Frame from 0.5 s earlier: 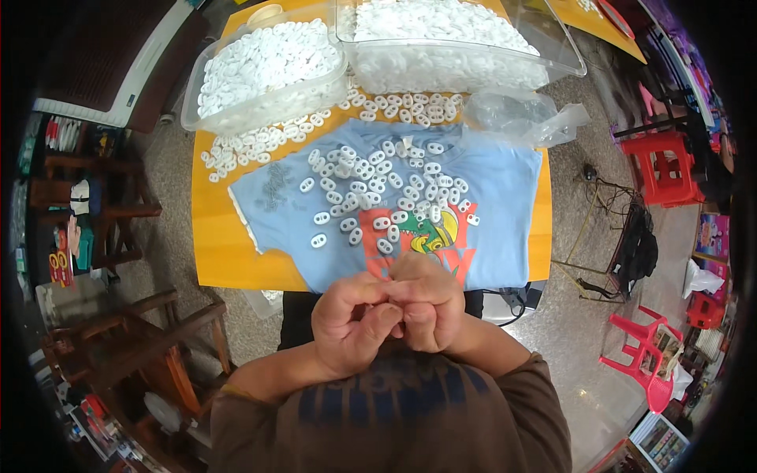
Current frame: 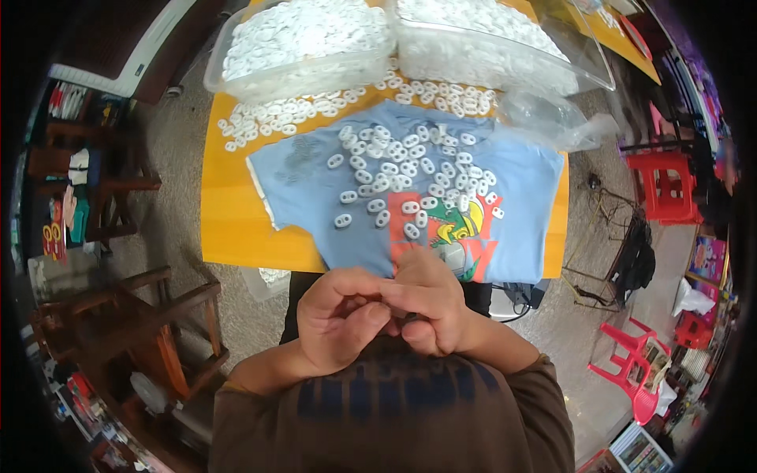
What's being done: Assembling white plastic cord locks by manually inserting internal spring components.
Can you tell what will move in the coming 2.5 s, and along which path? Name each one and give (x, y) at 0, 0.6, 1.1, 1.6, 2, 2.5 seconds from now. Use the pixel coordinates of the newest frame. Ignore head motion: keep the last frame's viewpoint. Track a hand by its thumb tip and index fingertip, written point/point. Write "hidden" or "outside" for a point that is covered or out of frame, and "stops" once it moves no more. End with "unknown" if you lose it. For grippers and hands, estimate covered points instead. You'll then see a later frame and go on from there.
left hand: (377, 310)/(379, 284) (226, 295)/(222, 286) (241, 287)/(240, 281) (219, 236)/(214, 222) (336, 177)/(339, 160) (327, 178)/(329, 164)
right hand: (405, 339)/(377, 290) (526, 194)/(532, 181) (511, 197)/(518, 182) (508, 198)/(519, 183) (500, 202)/(511, 188) (498, 199)/(507, 192)

